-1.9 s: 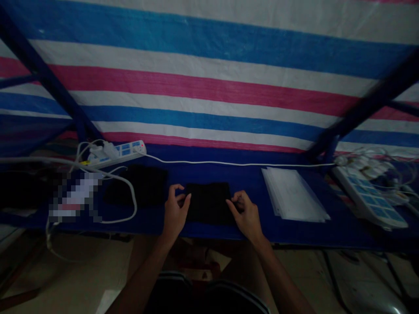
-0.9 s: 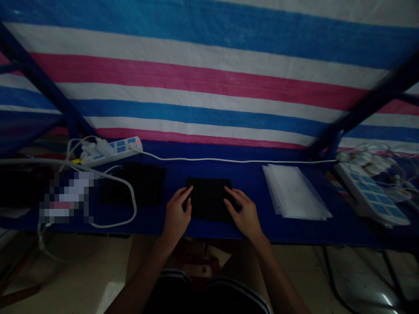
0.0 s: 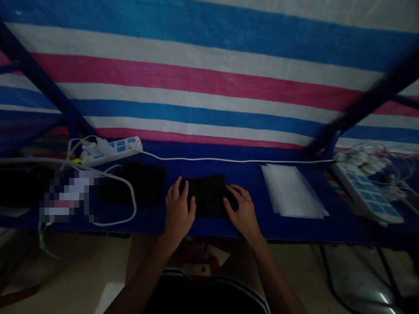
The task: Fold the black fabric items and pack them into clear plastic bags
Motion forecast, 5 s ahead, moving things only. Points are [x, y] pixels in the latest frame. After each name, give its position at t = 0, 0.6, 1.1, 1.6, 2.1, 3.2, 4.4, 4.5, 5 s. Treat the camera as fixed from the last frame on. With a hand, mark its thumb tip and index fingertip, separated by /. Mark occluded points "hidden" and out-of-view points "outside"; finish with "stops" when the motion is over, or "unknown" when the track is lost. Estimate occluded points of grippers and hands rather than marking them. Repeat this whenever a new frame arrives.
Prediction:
left hand: [191, 197]/[190, 181] [199, 201]/[201, 187] [199, 202]/[202, 186] [196, 201]/[205, 182] [232, 235]/[230, 206] [190, 203]/[201, 201] [191, 195]/[190, 193] [192, 196]/[191, 194] [193, 194]/[188, 183]
right hand: [226, 197]/[226, 185] [206, 196]/[206, 178] [207, 198]/[213, 177] [238, 186]/[238, 173] [242, 185]/[240, 177] [225, 199]/[221, 191] [213, 212]/[218, 194] [214, 209]/[218, 197] [217, 200]/[221, 202]

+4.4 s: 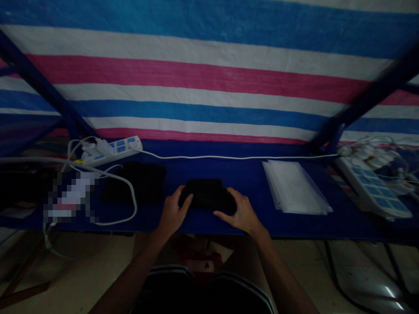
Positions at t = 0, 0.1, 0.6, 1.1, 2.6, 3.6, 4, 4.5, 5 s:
left hand: [192, 193]/[191, 191] [193, 194]/[191, 192] [193, 193]/[189, 182] [195, 190]/[190, 182] [193, 190]/[197, 183] [203, 200]/[206, 184] [196, 202]/[206, 184] [212, 205]/[214, 187] [214, 205]/[219, 188]
right hand: [215, 210]/[219, 192] [215, 207]/[219, 195] [218, 198]/[222, 199] [219, 193]/[225, 197] [203, 204]/[208, 181] [206, 211]/[220, 181] [213, 208]/[229, 180] [225, 202]/[229, 185] [314, 197]/[329, 195]

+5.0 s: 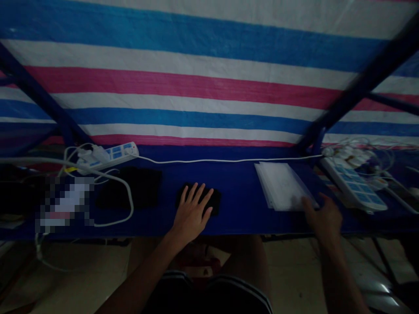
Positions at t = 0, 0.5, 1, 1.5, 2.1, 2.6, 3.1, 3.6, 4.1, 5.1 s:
black fabric item: [200, 201] [217, 199] [229, 197] [237, 200] [234, 196] [234, 196] [234, 196] [228, 198] [226, 200] [221, 201]
clear plastic bag with logo: [285, 187] [287, 188] [297, 194] [312, 198] [200, 210] [188, 221] [182, 221] [183, 216] [186, 206] [193, 202]
left hand: [210, 206]/[214, 190] [228, 207]/[230, 190] [240, 206]/[243, 190] [233, 200]/[241, 185] [194, 208]/[193, 207] [202, 215]/[195, 190] [193, 216]/[198, 215] [198, 210]/[201, 210] [200, 200]/[203, 200] [209, 199]/[212, 199]
right hand: [303, 195]/[316, 193] [303, 200]/[306, 199] [323, 205]/[322, 207] [338, 204]/[341, 209] [234, 215]/[233, 223] [206, 236]/[208, 246] [223, 214]/[222, 215] [227, 197]/[236, 190] [227, 196]/[226, 193] [217, 198]/[219, 196]

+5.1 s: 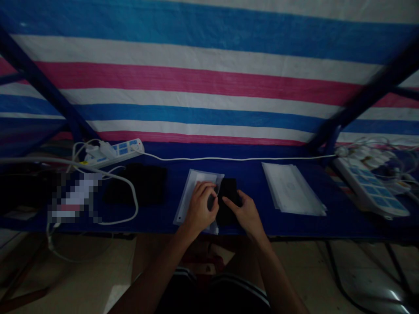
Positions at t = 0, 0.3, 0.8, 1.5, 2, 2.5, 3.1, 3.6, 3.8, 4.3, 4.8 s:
black fabric item: [227, 201] [226, 200] [225, 200] [224, 201] [222, 204] [219, 209] [214, 210] [215, 209] [214, 209] [214, 211] [215, 215]
clear plastic bag with logo: [199, 201] [199, 200] [198, 201] [201, 199] [199, 200] [202, 193] [203, 192] [208, 189] [207, 188] [207, 189] [206, 192]
left hand: [214, 198]/[218, 199] [214, 198]/[217, 199] [214, 197]/[217, 199] [217, 199]/[221, 202] [216, 200]/[220, 201] [211, 202]/[216, 203] [201, 213]/[206, 201] [202, 215]/[205, 197] [202, 212]/[205, 198] [199, 206]/[202, 205] [198, 215]/[205, 207]
right hand: [222, 197]/[225, 195] [220, 194]/[225, 196] [224, 196]/[222, 196] [220, 199]/[220, 199] [223, 200]/[229, 214] [220, 206]/[222, 221] [222, 213]/[223, 191] [225, 214]/[225, 199] [225, 214]/[225, 199] [225, 211]/[226, 204] [223, 211]/[225, 205]

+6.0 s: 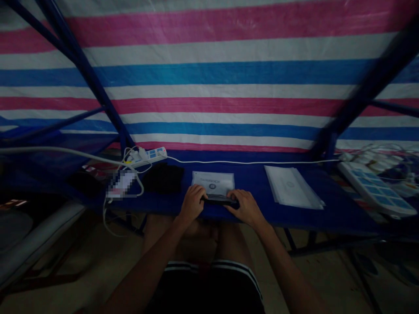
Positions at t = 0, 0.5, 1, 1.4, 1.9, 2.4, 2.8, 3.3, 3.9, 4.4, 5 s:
black fabric item: [218, 201] [218, 197] [219, 196] [218, 194] [216, 195] [218, 194] [218, 193] [217, 191] hidden hidden hidden
right hand: [227, 203]/[228, 198] [231, 201]/[230, 199] [235, 201]/[232, 200] [236, 199]/[234, 199] [232, 199]/[231, 197] [235, 200]/[232, 198] [235, 200]/[233, 200] [234, 202]/[231, 199] [236, 203]/[235, 204] [234, 201]/[233, 201] [236, 200]/[234, 199]

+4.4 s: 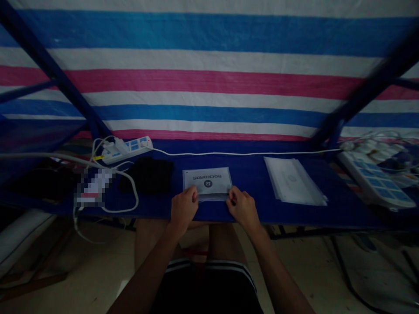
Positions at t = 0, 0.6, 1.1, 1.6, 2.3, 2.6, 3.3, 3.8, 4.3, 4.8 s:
clear plastic bag with logo: [208, 184] [210, 184] [214, 179] [215, 178] [215, 178] [214, 180] [212, 180] [213, 181] [219, 193] [212, 187]
left hand: [193, 196]/[195, 199] [192, 200]/[195, 197] [194, 194]/[197, 191] [193, 194]/[196, 195] [190, 195]/[194, 199] [187, 194]/[191, 198] [185, 190]/[186, 195] [189, 191]/[188, 195] [187, 188]/[186, 191] [194, 196]/[194, 195]
right hand: [231, 199]/[230, 200] [233, 198]/[232, 198] [234, 188]/[235, 189] [227, 192]/[226, 188] [199, 199]/[197, 197] [211, 195]/[208, 194] [241, 192]/[239, 192] [243, 193]/[241, 194] [253, 186]/[253, 187] [229, 181]/[235, 165]

